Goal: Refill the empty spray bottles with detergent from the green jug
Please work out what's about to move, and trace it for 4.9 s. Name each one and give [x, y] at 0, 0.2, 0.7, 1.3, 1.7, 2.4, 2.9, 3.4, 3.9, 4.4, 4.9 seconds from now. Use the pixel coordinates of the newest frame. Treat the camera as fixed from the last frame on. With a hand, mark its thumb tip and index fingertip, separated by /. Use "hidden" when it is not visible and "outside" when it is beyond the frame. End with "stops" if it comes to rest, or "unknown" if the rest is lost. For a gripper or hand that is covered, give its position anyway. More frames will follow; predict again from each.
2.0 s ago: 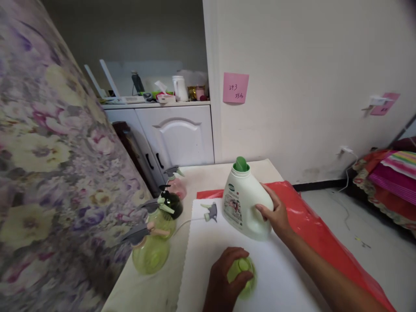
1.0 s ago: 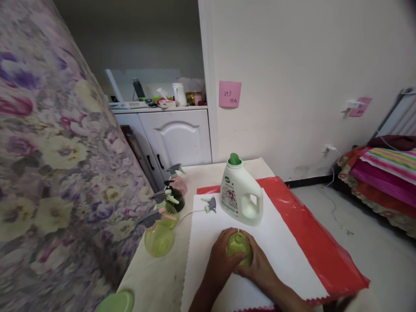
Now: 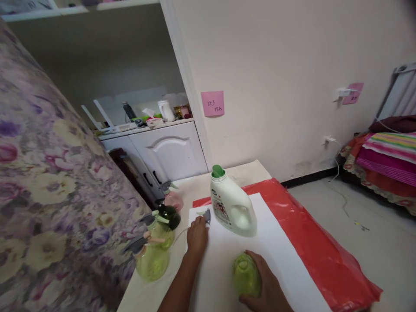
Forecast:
round yellow-green spray bottle: [246, 276] [245, 275] [245, 274] [248, 275] [247, 273] [249, 274] [250, 278] [253, 280] [253, 281] [258, 285] [257, 297]
grey spray head with green trigger: [206, 216] [206, 216] [206, 214] [218, 238] [233, 243] [237, 248] [237, 252] [240, 253] [238, 251] [229, 252] [223, 258]
left hand: [205, 228]/[206, 220] [205, 223]/[206, 222] [206, 227]/[206, 218] [233, 252]/[220, 237] [247, 259]/[236, 242] [247, 265]/[240, 247] [249, 269]/[242, 253] [252, 271]/[245, 255] [248, 272]/[243, 254] [243, 270]/[238, 251] [236, 280]/[229, 253]
right hand: [250, 298]/[247, 253] [247, 299]/[246, 253] [247, 296]/[249, 253] [246, 295]/[250, 252] [245, 295]/[250, 251] [246, 299]/[250, 252] [248, 303]/[249, 255] [250, 302]/[250, 255] [251, 310]/[247, 253] outside/[253, 257] outside/[251, 266]

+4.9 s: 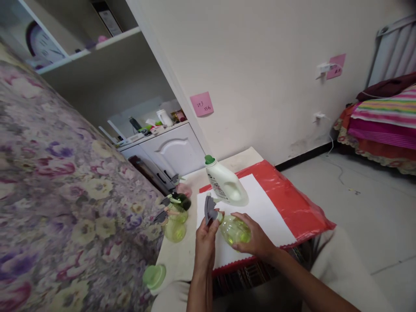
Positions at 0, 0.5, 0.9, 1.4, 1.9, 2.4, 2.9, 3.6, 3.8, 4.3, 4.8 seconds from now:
round yellow-green spray bottle: [235, 231] [229, 236] [230, 234] [237, 238] [237, 231] [236, 237] [239, 243] [239, 245] [239, 245] [241, 251] [239, 250]
grey spray head with green trigger: [210, 210] [203, 212] [205, 212] [211, 207] [210, 205] [209, 205] [211, 209] [210, 212] [211, 213] [214, 219] [213, 223]
left hand: [218, 219]/[217, 209] [211, 222]/[210, 214] [213, 221]/[210, 214] [217, 217]/[218, 210] [217, 215]/[216, 208] [216, 216]/[216, 210] [216, 221]/[221, 212] [217, 221]/[217, 215] [218, 222]/[216, 217] [218, 227]/[220, 219] [217, 228]/[218, 221]
right hand: [234, 247]/[231, 215] [230, 253]/[227, 219] [230, 252]/[228, 217] [241, 233]/[235, 224] [237, 241]/[238, 216] [238, 235]/[236, 222] [243, 221]/[230, 233] unknown

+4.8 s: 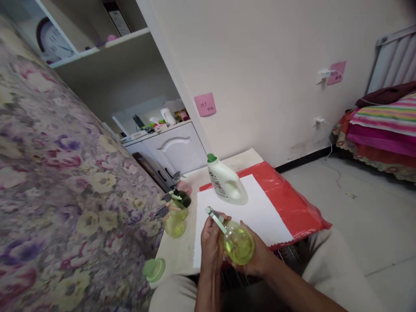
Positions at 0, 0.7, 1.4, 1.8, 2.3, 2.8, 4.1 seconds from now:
round yellow-green spray bottle: [239, 244] [236, 242] [236, 240] [233, 237] [234, 237] [232, 239] [250, 219]
grey spray head with green trigger: [214, 217] [217, 220] [216, 216] [212, 213] [216, 209] [213, 212] [244, 206]
left hand: [219, 221]/[220, 216] [219, 223]/[219, 218] [219, 222]/[220, 216] [216, 220]/[215, 212] [218, 218]/[219, 209] [218, 217]/[218, 209] [227, 236]/[220, 223]
right hand: [240, 220]/[225, 235] [239, 221]/[225, 247] [240, 220]/[224, 247] [240, 223]/[226, 232] [241, 223]/[228, 235] [239, 234]/[229, 233] [250, 235]/[256, 204]

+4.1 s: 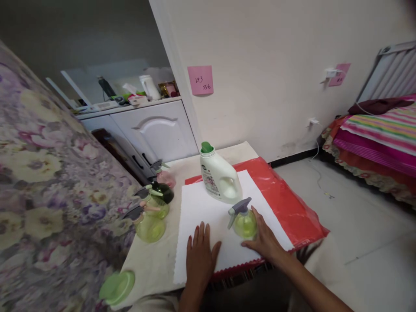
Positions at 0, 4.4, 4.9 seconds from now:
round yellow-green spray bottle: [245, 224] [256, 159] [255, 160]
grey spray head with green trigger: [239, 208] [254, 144] [254, 146]
right hand: [245, 242]/[253, 207] [252, 162]/[258, 152] [257, 163]/[262, 152]

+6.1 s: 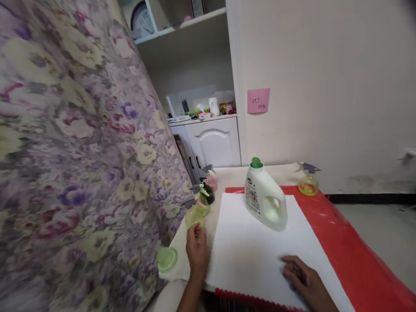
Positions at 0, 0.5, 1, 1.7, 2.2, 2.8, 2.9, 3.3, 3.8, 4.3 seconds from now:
textured yellow spray bottle: [194, 220] [196, 215] [224, 233] [253, 271] [256, 271] [258, 268] [259, 268] [258, 267] stops
grey spray head with peach trigger: [191, 204] [191, 204] [213, 206] [237, 224] [235, 224] [233, 225] [236, 225] [234, 224] stops
left hand: [203, 230]/[199, 224] [198, 221]/[187, 213] [223, 235]/[214, 220] [233, 233]/[245, 232] [239, 237]/[244, 235] [240, 237]/[244, 233] [238, 236]/[245, 229] [239, 235]/[243, 230] stops
right hand: [284, 271]/[280, 264] [282, 270]/[280, 264] [279, 267]/[276, 257] [262, 308]/[250, 258] [256, 307]/[253, 255] [254, 298]/[261, 253] [254, 297]/[261, 252] [253, 296]/[260, 252] [252, 292]/[259, 252] [250, 292]/[259, 253]

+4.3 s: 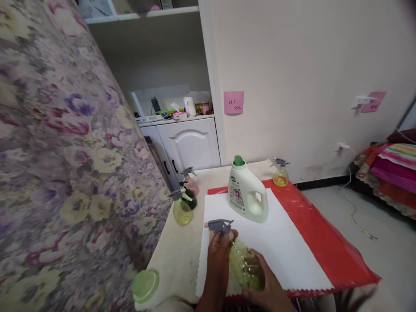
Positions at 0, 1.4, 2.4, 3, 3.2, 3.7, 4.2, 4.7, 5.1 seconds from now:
textured yellow spray bottle: [246, 265] [245, 271] [252, 264] [260, 254] [259, 257] [250, 247] [234, 244] stops
grey spray head with peach trigger: [220, 226] [219, 223] [177, 232] [201, 225] [205, 226] [208, 223] stops
left hand: [229, 233]/[230, 229] [227, 230]/[226, 223] [177, 231]/[179, 221] [205, 237]/[205, 233] [204, 235]/[206, 232] [206, 232]/[208, 228] [220, 229]/[223, 221] [239, 255]/[225, 225] [240, 258]/[227, 227]
right hand: [246, 293]/[248, 251] [250, 304]/[243, 257] [256, 293]/[257, 253] [263, 277]/[262, 247] [261, 278]/[261, 247] [249, 266]/[252, 237] [235, 261]/[238, 229] [268, 214]/[273, 204] [252, 193]/[256, 193]

